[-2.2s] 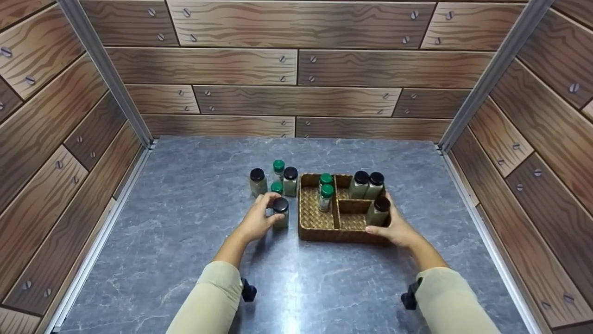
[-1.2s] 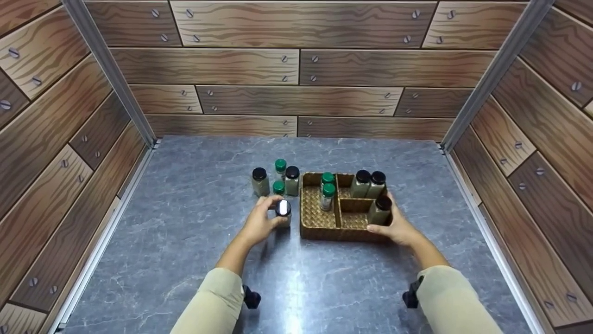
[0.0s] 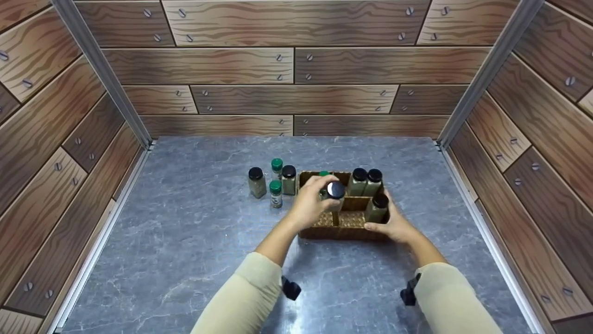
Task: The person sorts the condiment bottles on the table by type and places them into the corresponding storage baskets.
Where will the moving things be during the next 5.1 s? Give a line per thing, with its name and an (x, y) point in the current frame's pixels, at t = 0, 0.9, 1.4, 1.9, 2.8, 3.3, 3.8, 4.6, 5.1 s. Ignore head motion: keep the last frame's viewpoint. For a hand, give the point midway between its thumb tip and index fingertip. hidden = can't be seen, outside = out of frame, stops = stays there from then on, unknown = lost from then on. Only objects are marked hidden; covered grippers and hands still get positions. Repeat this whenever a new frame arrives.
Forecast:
black-capped spice jar: (335, 197) (358, 208) stops
left hand: (346, 195) (368, 204) (370, 205) (372, 205) (370, 201) (359, 200) (330, 207) (285, 210) (279, 193)

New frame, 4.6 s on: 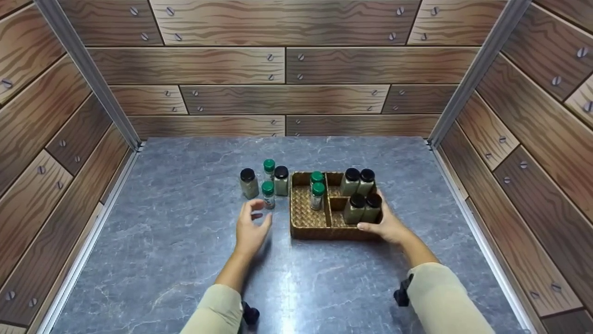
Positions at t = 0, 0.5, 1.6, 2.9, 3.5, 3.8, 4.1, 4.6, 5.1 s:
green-capped spice bottle: (268, 194) (268, 194) (268, 193) (284, 193) (310, 201) (317, 205) stops
left hand: (278, 211) (272, 194) (281, 191) (296, 192) (320, 200) (328, 205) stops

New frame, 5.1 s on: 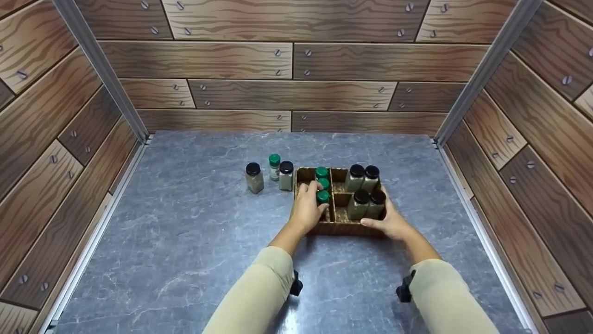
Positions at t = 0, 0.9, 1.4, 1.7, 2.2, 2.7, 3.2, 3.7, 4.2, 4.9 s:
black-capped spice jar: (255, 177) (255, 177) (255, 177) (255, 177) (255, 177) (255, 177) (256, 175) (258, 177) (257, 182) (273, 182)
left hand: (332, 200) (332, 199) (300, 195) (278, 192) (264, 185) (263, 171) (264, 174) (269, 177) (268, 179) (285, 178)

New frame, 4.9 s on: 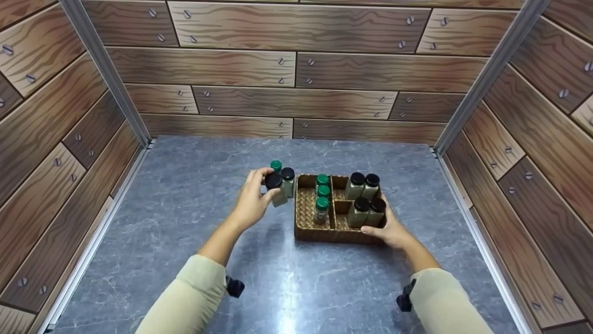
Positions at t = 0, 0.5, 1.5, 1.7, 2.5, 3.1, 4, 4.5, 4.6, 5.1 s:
black-capped spice jar: (275, 188) (301, 193) (348, 203) (347, 204) (346, 210) stops
left hand: (286, 184) (311, 188) (359, 197) (360, 199) (356, 205) (355, 206) (329, 195) (299, 191) (293, 187) (281, 174)

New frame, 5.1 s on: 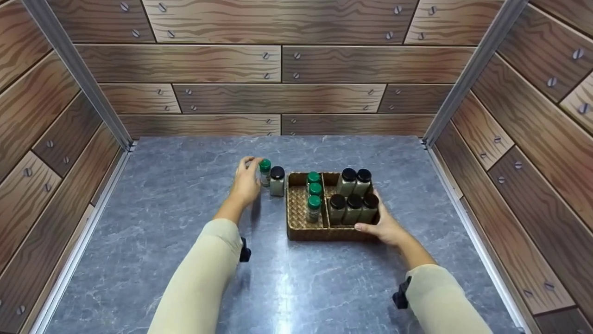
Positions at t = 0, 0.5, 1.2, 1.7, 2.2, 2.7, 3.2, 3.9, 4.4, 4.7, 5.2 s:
green-capped spice bottle: (265, 172) (267, 170) (264, 174) (261, 184) (259, 193) (269, 196) (290, 203) (312, 215) (318, 220) stops
left hand: (271, 173) (280, 170) (276, 171) (270, 182) (273, 190) (285, 192) (303, 202) (326, 214) (331, 219) stops

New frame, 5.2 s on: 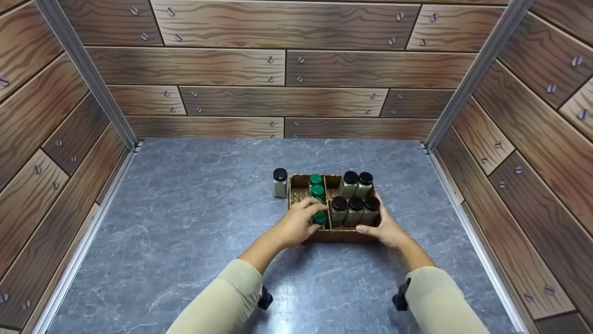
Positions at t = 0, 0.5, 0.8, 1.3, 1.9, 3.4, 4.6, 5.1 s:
black-capped spice jar: (280, 183) (280, 183) (280, 183) (280, 183) (280, 183) (281, 182) (289, 177) (316, 161)
left hand: (332, 219) (315, 213) (303, 213) (285, 211) (281, 195) (291, 180) (302, 175) (327, 161)

